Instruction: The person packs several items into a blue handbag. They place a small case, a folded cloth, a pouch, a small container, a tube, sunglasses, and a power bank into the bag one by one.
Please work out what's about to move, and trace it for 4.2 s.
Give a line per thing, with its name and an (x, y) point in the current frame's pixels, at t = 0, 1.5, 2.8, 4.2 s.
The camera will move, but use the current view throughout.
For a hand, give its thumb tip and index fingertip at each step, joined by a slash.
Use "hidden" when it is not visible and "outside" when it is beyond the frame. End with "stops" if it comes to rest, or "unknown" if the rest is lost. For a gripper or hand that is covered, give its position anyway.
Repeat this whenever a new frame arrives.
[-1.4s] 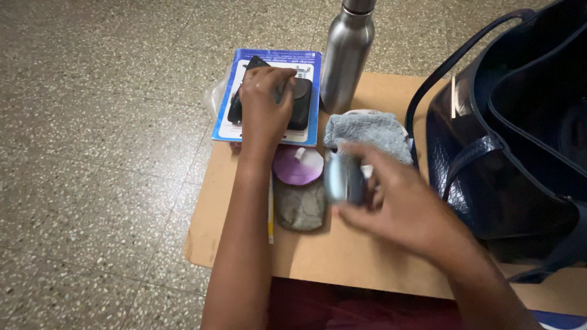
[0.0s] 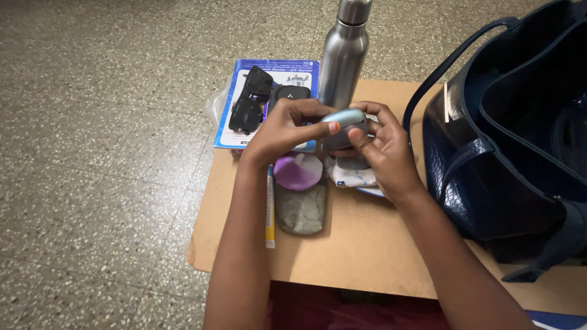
light blue earbud case: (344, 128) (364, 105) (376, 102) (378, 121)
left hand: (335, 131)/(339, 118) (359, 116)/(360, 101) (377, 121)/(366, 69) (368, 127)/(372, 107)
right hand: (352, 128)/(353, 109) (384, 107)/(388, 90) (383, 110)/(391, 88) (406, 103)/(392, 97)

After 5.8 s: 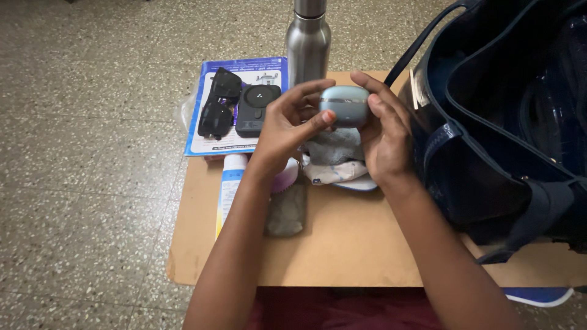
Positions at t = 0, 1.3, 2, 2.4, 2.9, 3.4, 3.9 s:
light blue earbud case: (345, 106) (399, 72) (548, 40) outside outside (578, 75) (521, 97)
navy blue handbag: (500, 128) (500, 128) (500, 128) (500, 128) (515, 135) (492, 138) (495, 140)
left hand: (333, 116)/(330, 82) (382, 66)/(379, 43) (547, 33)/(532, 5) outside outside/(585, 60) (471, 116)/(495, 114) (498, 112)/(506, 107)
right hand: (378, 97)/(357, 76) (568, 79)/(554, 29) outside/(585, 4) outside outside (569, 79)/(582, 53) (523, 107)/(526, 87)

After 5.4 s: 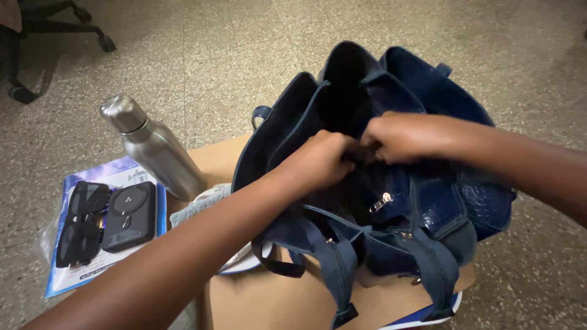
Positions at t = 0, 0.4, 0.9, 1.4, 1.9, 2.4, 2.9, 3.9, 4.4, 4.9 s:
left hand: (351, 167)/(364, 152) (342, 180)/(348, 175) (341, 196)/(349, 190) (348, 185)/(354, 177) (356, 199)/(387, 187) (364, 200)/(362, 199) (369, 211)/(364, 211) (356, 191)/(390, 155) (359, 192)/(387, 154) (349, 195)/(351, 142)
right hand: (388, 157)/(376, 157) (383, 221)/(354, 192) (391, 205)/(389, 197) (394, 201)/(387, 198) (382, 174)/(387, 155) (373, 160)/(382, 138) (373, 115)/(367, 110) (385, 100)/(382, 92) (379, 119)/(369, 106) (374, 175)/(359, 120)

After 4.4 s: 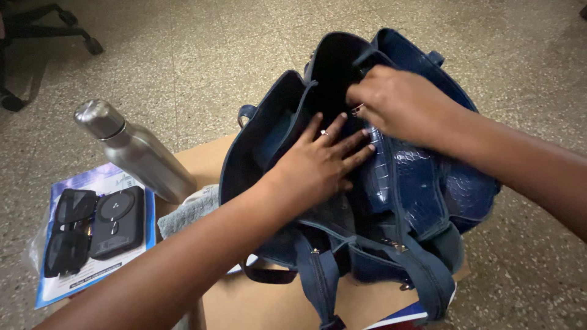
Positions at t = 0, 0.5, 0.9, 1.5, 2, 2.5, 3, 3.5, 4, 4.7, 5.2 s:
navy blue handbag: (362, 165) (274, 232) stops
folded gray cloth: (186, 213) (186, 213) (186, 213) (186, 213) (186, 213) (186, 213) (186, 213) (186, 213) (186, 213) (186, 213) (185, 236)
left hand: (347, 187)/(374, 147) (335, 191)/(335, 136) (295, 189)/(267, 127) (192, 206)/(164, 160) (134, 242)/(102, 212) (104, 249)/(72, 234) (78, 258)/(55, 244) (56, 291)/(31, 260) (34, 307)/outside (76, 274)/(51, 255) (62, 279)/(45, 258)
right hand: (364, 112)/(354, 99) (361, 169)/(344, 113) (338, 194)/(320, 125) (249, 267)/(269, 164) outside/(151, 243) (102, 324)/(94, 251) (116, 273)/(112, 244) (165, 234)/(153, 222) (186, 217)/(171, 207) (190, 223)/(174, 203) (200, 213)/(181, 207)

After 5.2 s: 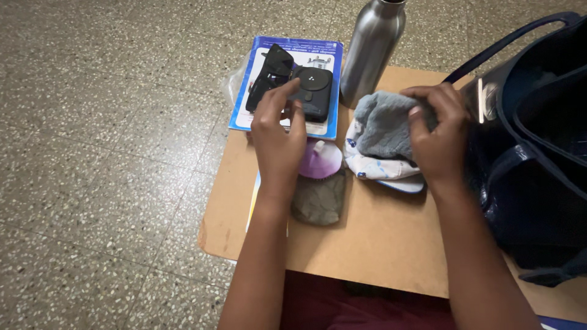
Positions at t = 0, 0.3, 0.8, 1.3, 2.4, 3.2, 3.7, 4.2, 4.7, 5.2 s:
folded gray cloth: (387, 126) (383, 135) (385, 144) (399, 121) (345, 131) (313, 116) (340, 124) (398, 150) (409, 151) (409, 151)
white baby cap with blue brim: (381, 167) (381, 167) (381, 167) (381, 167) (381, 167) (390, 149) (468, 91) (472, 90) (438, 113) (394, 145)
left hand: (296, 106)/(297, 81) (287, 102)/(287, 78) (281, 104)/(280, 81) (292, 101)/(288, 82) (356, 126)/(343, 85) (310, 98)/(304, 83) (338, 101)/(332, 89) (392, 122)/(374, 105) (331, 63)/(343, 72) (371, 112)/(411, 120)
right hand: (416, 112)/(407, 97) (397, 122)/(394, 111) (376, 139)/(397, 123) (416, 93)/(418, 92) (363, 125)/(381, 100) (399, 136)/(410, 126) (457, 86)/(444, 66) (475, 85)/(456, 61) (457, 90)/(438, 72) (407, 106)/(409, 97)

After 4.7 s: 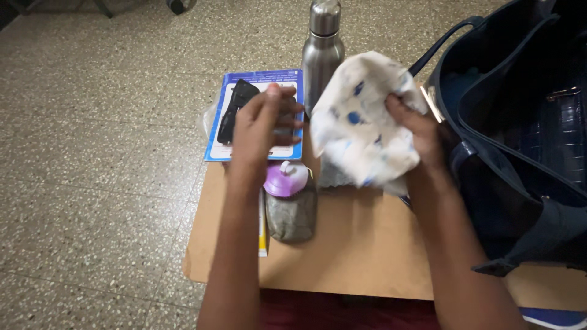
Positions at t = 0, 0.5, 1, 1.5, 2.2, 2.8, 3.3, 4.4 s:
white baby cap with blue brim: (365, 124) (331, 157) (337, 139) (317, 129) (345, 139) (236, 53) (218, 54) (310, 123)
left hand: (273, 90)/(292, 94) (313, 129)/(356, 130) (261, 116)/(274, 96) (219, 114)/(224, 95) (247, 123)/(248, 105) (174, 120)/(181, 98) (208, 120)/(188, 103) (218, 121)/(223, 92)
right hand: (390, 99)/(373, 84) (346, 119)/(349, 111) (377, 104)/(356, 98) (385, 109)/(360, 98) (380, 111)/(358, 99) (375, 106)/(351, 96) (375, 105)/(350, 102) (392, 101)/(379, 108)

